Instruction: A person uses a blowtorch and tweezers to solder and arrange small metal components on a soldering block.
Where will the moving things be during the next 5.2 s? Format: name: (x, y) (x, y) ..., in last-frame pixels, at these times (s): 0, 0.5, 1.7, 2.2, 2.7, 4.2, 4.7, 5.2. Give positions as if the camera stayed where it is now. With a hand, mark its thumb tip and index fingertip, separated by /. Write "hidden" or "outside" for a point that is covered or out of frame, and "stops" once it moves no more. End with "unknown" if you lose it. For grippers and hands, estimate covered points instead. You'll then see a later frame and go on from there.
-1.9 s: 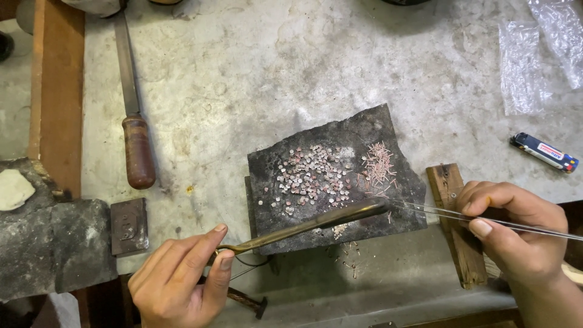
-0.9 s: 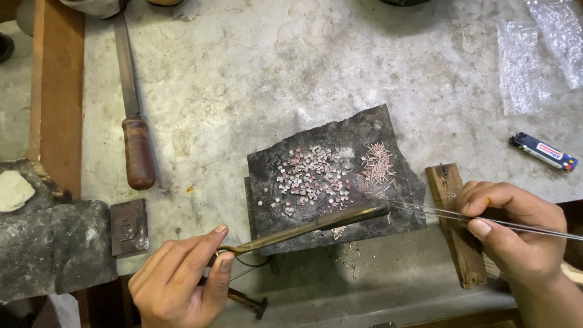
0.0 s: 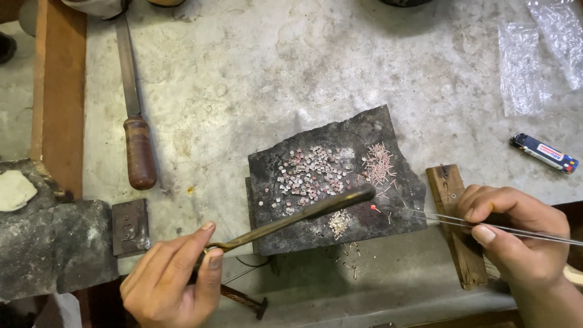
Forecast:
brass blowtorch: (271, 227) (243, 210) (244, 214) stops
long metal tweezers: (492, 227) (487, 236) (486, 239) (492, 247) (491, 246) (495, 251) (494, 263) (495, 249)
left hand: (221, 251)/(214, 230) (183, 245)/(177, 224) (190, 245)/(182, 224) stops
right hand: (478, 227)/(474, 221) (474, 237)/(471, 229) (458, 237)/(461, 228) (457, 246)/(461, 233) (460, 244)/(462, 232) (465, 244)/(465, 239) (473, 266)/(469, 252) (471, 250)/(480, 241)

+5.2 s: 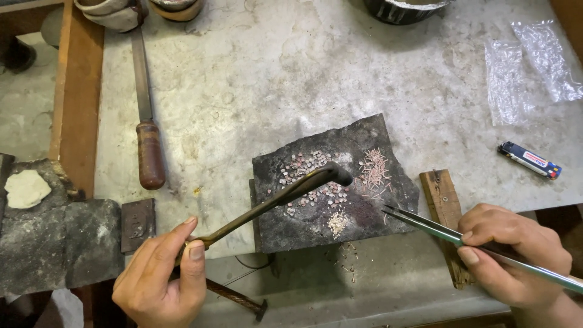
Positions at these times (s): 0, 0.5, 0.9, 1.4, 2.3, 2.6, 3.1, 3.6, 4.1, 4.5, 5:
long metal tweezers: (484, 248) (482, 257) (475, 272) (441, 293) (462, 281) (467, 278) (474, 273) (467, 283) (479, 268) (480, 257) (447, 244)
right hand: (461, 249)/(470, 240) (453, 253)/(456, 249) (467, 277)/(471, 258) (430, 284)/(430, 275) (447, 270)/(442, 268) (446, 269)/(449, 262) (449, 260)/(448, 253) (452, 277)/(458, 270) (462, 267)/(462, 256) (464, 258)/(467, 246) (424, 244)/(424, 231)

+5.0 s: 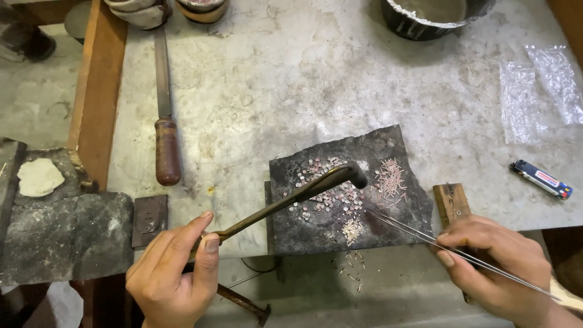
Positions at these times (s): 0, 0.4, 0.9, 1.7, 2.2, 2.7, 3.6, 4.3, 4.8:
brass blowtorch: (264, 212) (267, 214) (294, 233) (297, 231) (297, 231) (297, 231) (255, 204) (268, 214) (301, 230)
long metal tweezers: (465, 255) (463, 255) (488, 264) (489, 263) (488, 262) (489, 261) (466, 257) (483, 256) (493, 250)
left hand: (214, 236)/(209, 217) (216, 235)/(213, 218) (252, 242)/(247, 228) (254, 240)/(248, 224) (255, 240)/(250, 224) (256, 239)/(250, 224) (204, 233)/(199, 216) (220, 236)/(215, 218) (258, 243)/(252, 227)
right hand: (441, 254)/(441, 240) (441, 253)/(441, 243) (472, 264)/(472, 253) (470, 262)/(469, 253) (471, 263)/(470, 252) (473, 262)/(470, 251) (440, 256)/(437, 242) (460, 251)/(459, 240) (481, 250)/(483, 240)

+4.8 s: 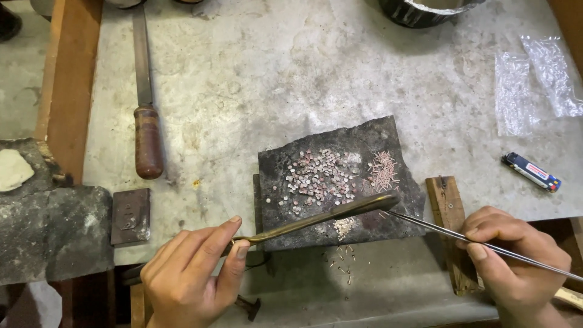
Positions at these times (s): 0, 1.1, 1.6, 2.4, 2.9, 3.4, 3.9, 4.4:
brass blowtorch: (291, 227) (290, 226) (245, 200) (248, 204) (243, 205) (224, 207) (228, 203) (222, 202)
long metal tweezers: (484, 244) (486, 242) (485, 250) (486, 255) (487, 249) (495, 234) (487, 218) (495, 220)
left hand: (245, 240)/(239, 223) (242, 241)/(234, 222) (186, 229)/(183, 212) (192, 236)/(187, 217) (191, 236)/(187, 219) (179, 234)/(178, 216) (192, 225)/(186, 210) (184, 235)/(174, 215)
right hand: (472, 245)/(474, 234) (475, 243)/(476, 233) (472, 248)/(475, 237) (468, 251)/(470, 244) (485, 251)/(481, 225) (478, 220)/(485, 216) (471, 210)/(476, 201) (474, 210)/(477, 200)

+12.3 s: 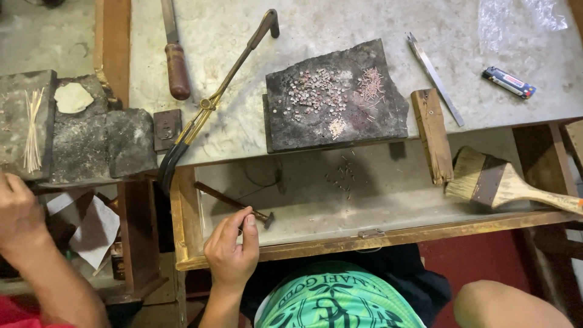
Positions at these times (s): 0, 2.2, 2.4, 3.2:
left hand: (250, 219)/(249, 213) (254, 220)/(252, 212) (253, 219)/(252, 211) (229, 200)/(225, 190)

